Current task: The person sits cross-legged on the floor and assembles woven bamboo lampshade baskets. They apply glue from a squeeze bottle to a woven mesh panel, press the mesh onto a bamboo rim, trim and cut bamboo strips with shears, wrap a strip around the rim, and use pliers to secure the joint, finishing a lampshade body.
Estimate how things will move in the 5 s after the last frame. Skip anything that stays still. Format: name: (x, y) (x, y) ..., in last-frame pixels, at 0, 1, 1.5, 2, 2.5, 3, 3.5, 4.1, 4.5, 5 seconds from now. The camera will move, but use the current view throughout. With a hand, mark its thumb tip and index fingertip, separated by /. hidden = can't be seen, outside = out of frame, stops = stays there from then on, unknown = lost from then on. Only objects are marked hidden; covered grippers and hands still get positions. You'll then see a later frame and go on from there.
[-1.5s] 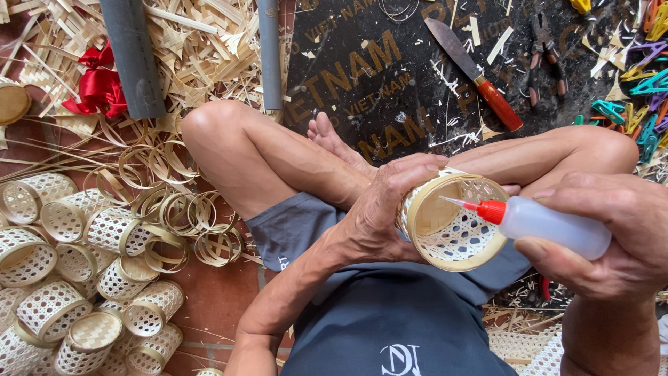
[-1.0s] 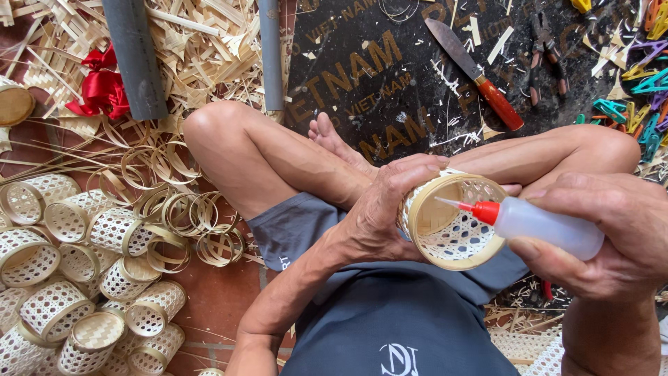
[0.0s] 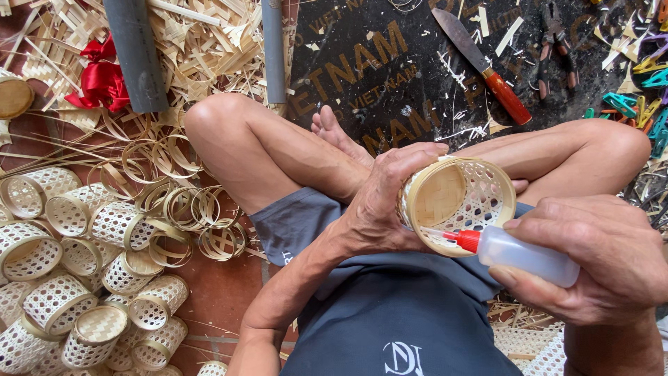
woven bamboo basket with rims: (457, 206) (492, 241) (497, 238) (496, 230) (501, 205) (500, 204) (502, 212) (503, 211) (499, 212) (419, 113)
glue squeeze bottle with red cap: (519, 254) (512, 229) (505, 221) (515, 214) hidden hidden hidden hidden hidden (595, 216)
left hand: (452, 243)/(432, 148) (476, 265)/(482, 183) (478, 262)/(487, 182) (478, 260)/(488, 179) (487, 215)/(491, 182) (491, 219)/(482, 179) (482, 218)/(481, 186) (520, 207)/(488, 169) (524, 201)/(487, 164) (429, 151)/(393, 84)
right hand: (504, 259)/(529, 220) (523, 256)/(530, 215) (533, 246)/(532, 211) (543, 239)/(549, 215) (544, 251)/(547, 224) (541, 251)/(540, 224) (530, 285)/(525, 248) (544, 275)/(524, 219) (527, 274)/(514, 222) (544, 243)/(543, 195)

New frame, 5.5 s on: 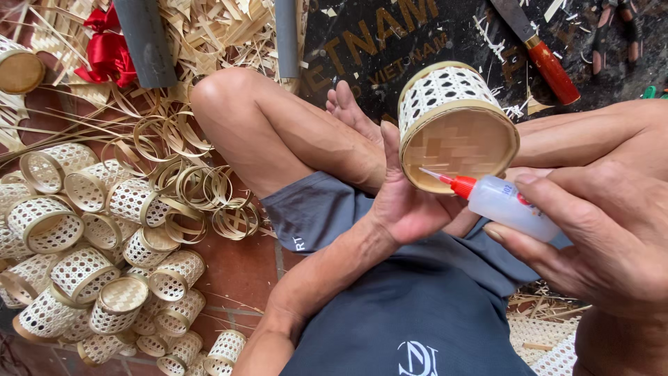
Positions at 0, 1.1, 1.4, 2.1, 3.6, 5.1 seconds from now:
woven bamboo basket with rims: (456, 125) (421, 135) (415, 144) (444, 157) (414, 131) (440, 59)
glue squeeze bottle with red cap: (506, 205) (536, 215) (545, 197) (552, 185) (480, 237) outside
left hand: (382, 132)/(466, 127) (356, 158)/(413, 110) (371, 174)/(411, 113) (378, 159)/(458, 138) (359, 151)/(420, 120) (435, 96)/(388, 52)
right hand: (500, 219)/(532, 181) (529, 232)/(540, 184) (544, 214)/(570, 176) (530, 183)/(561, 147) (478, 241)/(503, 221) outside

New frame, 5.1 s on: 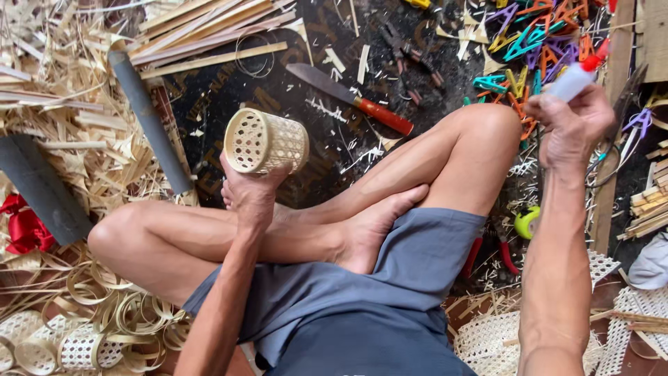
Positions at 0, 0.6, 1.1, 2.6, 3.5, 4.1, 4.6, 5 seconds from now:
woven bamboo basket with rims: (266, 143) (296, 142) outside outside stops
glue squeeze bottle with red cap: (573, 79) (552, 32) hidden hidden hidden hidden hidden hidden
white woven mesh strip: (597, 269) (597, 269) (597, 269) (597, 269) (597, 269) outside (446, 314) (344, 241)
left hand: (290, 165)/(241, 145) (300, 179)/(290, 158) outside (90, 284)/(79, 289) (264, 222)/(251, 215) (243, 254)/(240, 236) (300, 221)/(295, 195) (279, 170)/(281, 150)
right hand: (549, 95)/(561, 81) (528, 38)/(546, 19) unknown

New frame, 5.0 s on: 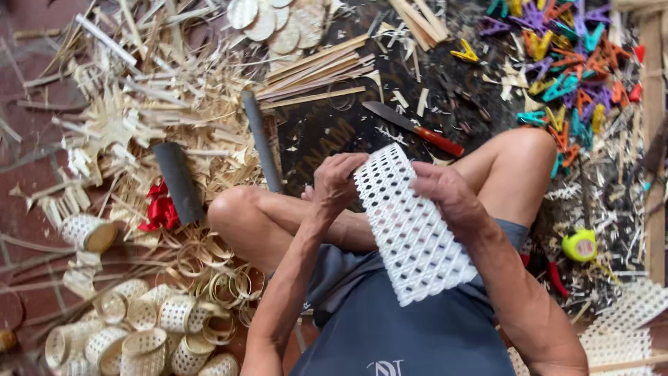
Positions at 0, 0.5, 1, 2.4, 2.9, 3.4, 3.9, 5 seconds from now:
white woven mesh strip: (412, 225) (306, 125) (291, 147) (343, 109) (338, 118) (341, 127) (346, 138) (411, 102)
dark metal shears: hidden (636, 135) (636, 135) (578, 161) (406, 130) (413, 130) (421, 128) hidden
dark pliers with worn handles: (470, 99) (470, 99) (455, 85) (472, 90) stops
left hand: (364, 168)/(368, 152) (353, 130)/(357, 128) (342, 140)/(345, 140) (401, 112)/(410, 110) (394, 116)/(400, 117) (398, 128)/(405, 133) (408, 144)/(411, 144) (378, 166)/(377, 166)
right hand: (411, 181)/(387, 173) (465, 107)/(475, 87) (428, 121)/(442, 100) (563, 178)/(561, 161) (420, 170)/(408, 141) (418, 164)/(410, 155) (426, 156)/(414, 151) (535, 143)/(555, 105)

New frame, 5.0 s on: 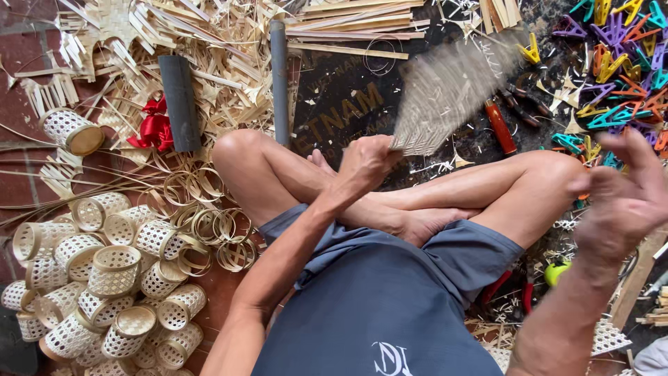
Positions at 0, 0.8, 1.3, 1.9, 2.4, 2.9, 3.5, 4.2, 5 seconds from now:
white woven mesh strip: (454, 92) (253, 182) (260, 179) (258, 180) (253, 177) (245, 175) (241, 172) (251, 166) (247, 171)
left hand: (398, 154)/(396, 153) (219, 169)/(210, 154) (265, 207)/(262, 190) (280, 199)/(239, 158) (272, 191)/(237, 153) (240, 187)/(249, 181) (247, 183)/(254, 172) (246, 185)/(243, 184) (250, 179)/(251, 169)
right hand: (583, 187)/(619, 151) (287, 185)/(293, 185) (273, 159)/(270, 168) (269, 180)/(269, 181) (262, 178)/(258, 173) (261, 181)/(263, 156) (256, 192)/(242, 157) (272, 155)/(270, 142) (254, 194)/(242, 162)

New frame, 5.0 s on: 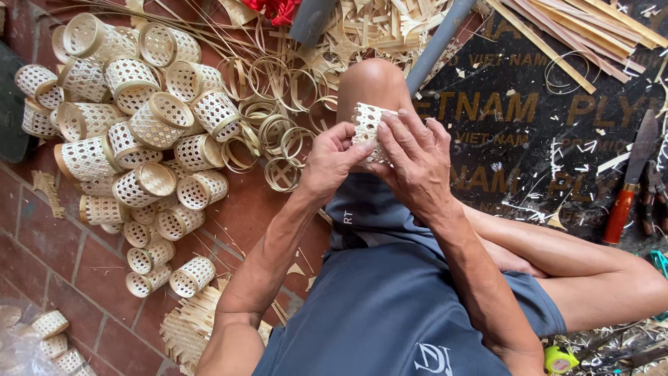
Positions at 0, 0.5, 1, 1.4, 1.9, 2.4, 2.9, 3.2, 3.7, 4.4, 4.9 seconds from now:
white woven mesh strip: (374, 133) (378, 137) (372, 134) (391, 142) (380, 125) (398, 145) (370, 134) (330, 129) (213, 160) (340, 143) (406, 157)
bamboo rim ring: hidden hidden hidden hidden hidden hidden hidden hidden (278, 125) (387, 136) (427, 145)
left hand: (368, 141)/(370, 129) (375, 152)/(375, 125) (380, 155)/(390, 158) (388, 155)/(377, 139) (404, 155)/(361, 100) (408, 168)/(380, 113) (389, 171)/(358, 111) (352, 162)/(315, 109) (228, 168)/(192, 145) (353, 177)/(321, 112) (413, 183)/(394, 120)
right hand: (369, 162)/(382, 124) (372, 171)/(389, 125) (376, 162)/(390, 120) (378, 174)/(401, 108) (380, 166)/(417, 117) (391, 180)/(422, 129) (370, 179)/(402, 118) (336, 167)/(353, 112) (292, 126)/(288, 120) (387, 119)/(382, 107) (439, 143)/(443, 123)

